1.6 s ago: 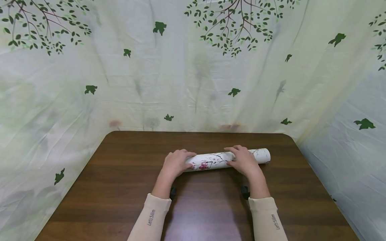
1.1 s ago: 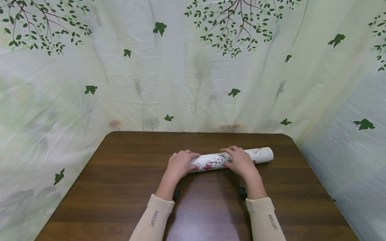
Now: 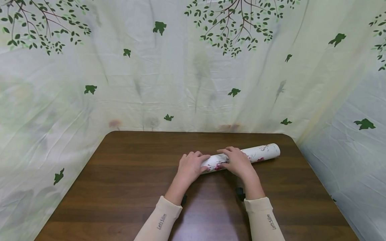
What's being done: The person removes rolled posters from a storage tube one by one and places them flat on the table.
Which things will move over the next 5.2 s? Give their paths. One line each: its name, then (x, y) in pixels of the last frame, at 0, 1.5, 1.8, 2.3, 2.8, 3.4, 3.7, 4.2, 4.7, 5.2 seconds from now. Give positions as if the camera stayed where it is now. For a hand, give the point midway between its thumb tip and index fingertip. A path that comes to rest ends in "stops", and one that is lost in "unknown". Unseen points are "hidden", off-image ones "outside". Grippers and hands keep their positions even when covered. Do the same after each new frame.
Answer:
left hand: (204, 163) (207, 161) (206, 160) (187, 154) (184, 163) (184, 163) (183, 163) (181, 164) (178, 164) (177, 164)

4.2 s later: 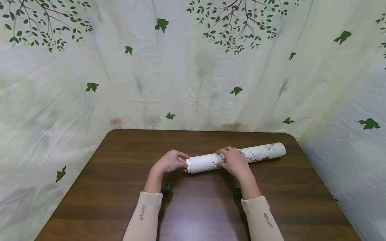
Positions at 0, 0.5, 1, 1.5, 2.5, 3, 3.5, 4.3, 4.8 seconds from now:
white storage tube with blossom print: (239, 157) (240, 157) (241, 157) (242, 157) (242, 157) (243, 157) (245, 157) stops
left hand: (182, 163) (180, 162) (178, 162) (177, 162) (173, 163) (172, 163) (170, 163) (166, 163) (163, 163)

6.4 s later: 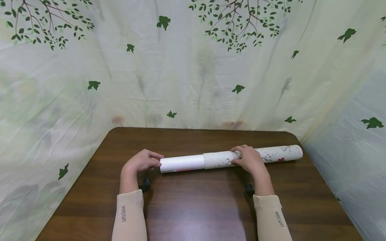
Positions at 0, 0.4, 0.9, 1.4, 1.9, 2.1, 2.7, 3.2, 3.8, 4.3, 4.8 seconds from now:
white storage tube with blossom print: (253, 156) (255, 156) (256, 156) (258, 157) (259, 157) (260, 157) (263, 158) (264, 158) (266, 158) (268, 158) (270, 158)
left hand: (157, 162) (154, 162) (151, 161) (146, 161) (143, 161) (142, 161) (138, 159) (135, 159) (134, 160) stops
right hand: (225, 156) (227, 156) (228, 155) (229, 155) (230, 155) (232, 155) (234, 156) (235, 155) (238, 156) (238, 156) (241, 157)

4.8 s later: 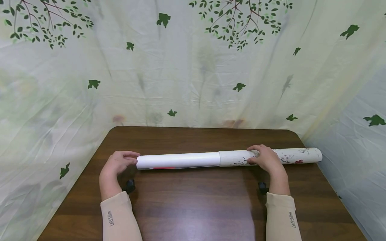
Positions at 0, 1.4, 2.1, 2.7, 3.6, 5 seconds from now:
white storage tube with blossom print: (271, 157) (275, 158) (279, 160) (290, 163) (288, 164) (291, 166)
rolled white poster: (179, 161) (177, 161) (177, 162) (172, 163) (189, 163) (198, 164)
left hand: (132, 159) (127, 159) (123, 160) (115, 162) (134, 158) (144, 156)
right hand: (242, 155) (246, 156) (251, 157) (262, 156) (258, 152) (271, 152)

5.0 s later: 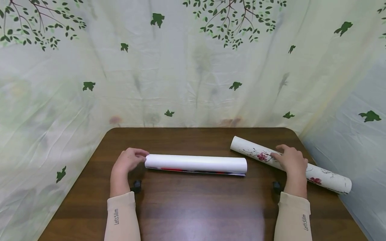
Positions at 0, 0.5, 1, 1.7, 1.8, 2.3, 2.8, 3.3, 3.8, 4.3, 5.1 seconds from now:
white storage tube with blossom print: (288, 163) (288, 163) (288, 163) (288, 163) (287, 163) (281, 160) (273, 157) (266, 154) (259, 151) (252, 149) (244, 146)
right hand: (269, 151) (290, 157) (305, 163) (306, 165) (306, 165) (299, 162) (291, 159) (284, 156) (276, 152) (269, 150) (259, 145)

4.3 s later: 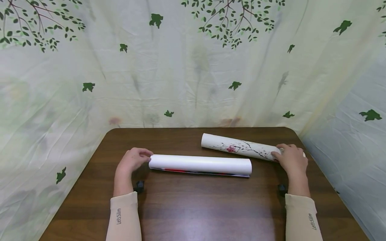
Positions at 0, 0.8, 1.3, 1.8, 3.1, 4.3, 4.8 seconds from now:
white storage tube with blossom print: (252, 149) (243, 146) (237, 143) (233, 141) (222, 136) (216, 132) (215, 131)
right hand: (269, 150) (258, 145) (252, 142) (247, 139) (236, 133) (230, 129) (229, 129)

